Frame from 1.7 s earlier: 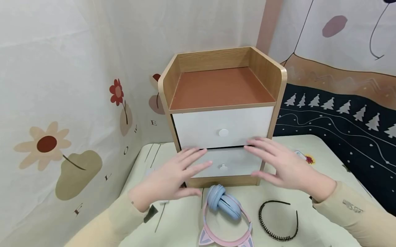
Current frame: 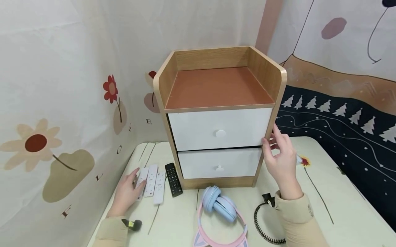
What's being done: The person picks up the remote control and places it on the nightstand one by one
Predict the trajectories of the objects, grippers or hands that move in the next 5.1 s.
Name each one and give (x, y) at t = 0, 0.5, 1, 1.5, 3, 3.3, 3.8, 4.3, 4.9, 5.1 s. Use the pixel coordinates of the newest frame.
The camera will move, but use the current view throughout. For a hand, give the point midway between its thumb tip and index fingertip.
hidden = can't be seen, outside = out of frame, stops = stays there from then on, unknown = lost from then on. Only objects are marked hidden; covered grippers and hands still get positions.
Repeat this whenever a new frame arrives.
white remote control: (141, 181) (141, 180) (139, 179) (140, 154) (199, 82) (217, 89) (227, 89) (234, 86) (241, 86) (243, 85)
left hand: (134, 175) (135, 180) (132, 180) (134, 157) (191, 88) (207, 94) (216, 95) (224, 95) (236, 93) (236, 93)

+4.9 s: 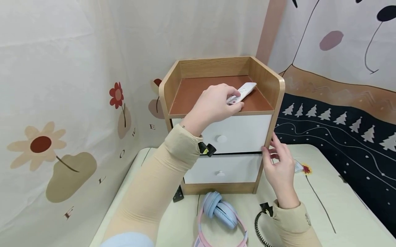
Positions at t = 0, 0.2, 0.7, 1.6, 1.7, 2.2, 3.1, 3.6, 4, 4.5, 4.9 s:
left hand: (236, 100) (237, 101) (239, 100) (214, 105) (207, 108) (173, 124) (149, 155) (150, 168) (148, 174) (148, 180) (146, 182)

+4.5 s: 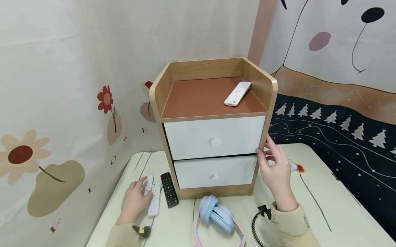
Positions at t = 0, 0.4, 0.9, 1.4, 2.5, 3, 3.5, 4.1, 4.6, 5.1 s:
white remote control: (148, 187) (146, 185) (145, 186) (143, 178) (142, 134) (133, 110) (150, 94) (194, 92) (208, 99) (216, 99)
left hand: (141, 186) (139, 188) (138, 191) (138, 182) (137, 143) (130, 121) (144, 108) (184, 104) (198, 108) (206, 107)

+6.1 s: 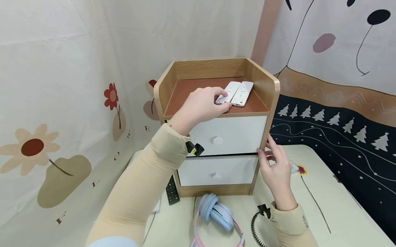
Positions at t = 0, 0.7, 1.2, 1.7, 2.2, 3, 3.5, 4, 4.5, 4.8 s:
white remote control: (157, 206) (157, 206) (157, 206) (157, 206) (157, 206) (157, 206) (157, 206) (157, 206) (157, 206) (158, 194)
left hand: (223, 100) (223, 99) (222, 99) (216, 103) (201, 111) (159, 143) (153, 155) (154, 171) (153, 181) (153, 187)

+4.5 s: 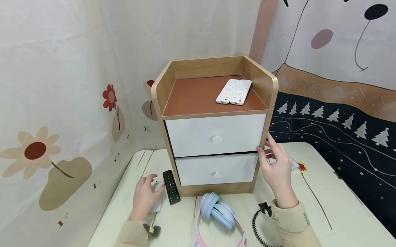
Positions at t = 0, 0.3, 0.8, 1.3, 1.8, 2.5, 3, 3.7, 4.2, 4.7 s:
white remote control: (157, 197) (157, 196) (157, 195) (155, 193) (154, 189) (149, 160) (145, 136) (139, 110) (167, 96) (193, 94)
left hand: (153, 182) (154, 187) (153, 189) (152, 190) (149, 188) (145, 163) (141, 139) (136, 116) (163, 104) (187, 101)

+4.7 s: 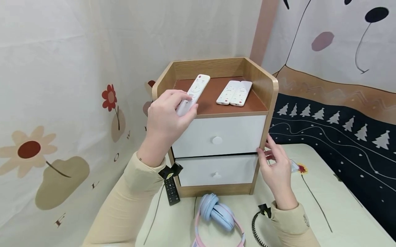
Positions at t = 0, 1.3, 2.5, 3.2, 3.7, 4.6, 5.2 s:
white remote control: (193, 95) (209, 96) (213, 94) stops
left hand: (187, 102) (204, 100) (208, 97) (208, 97) (193, 97) (148, 118) (155, 148)

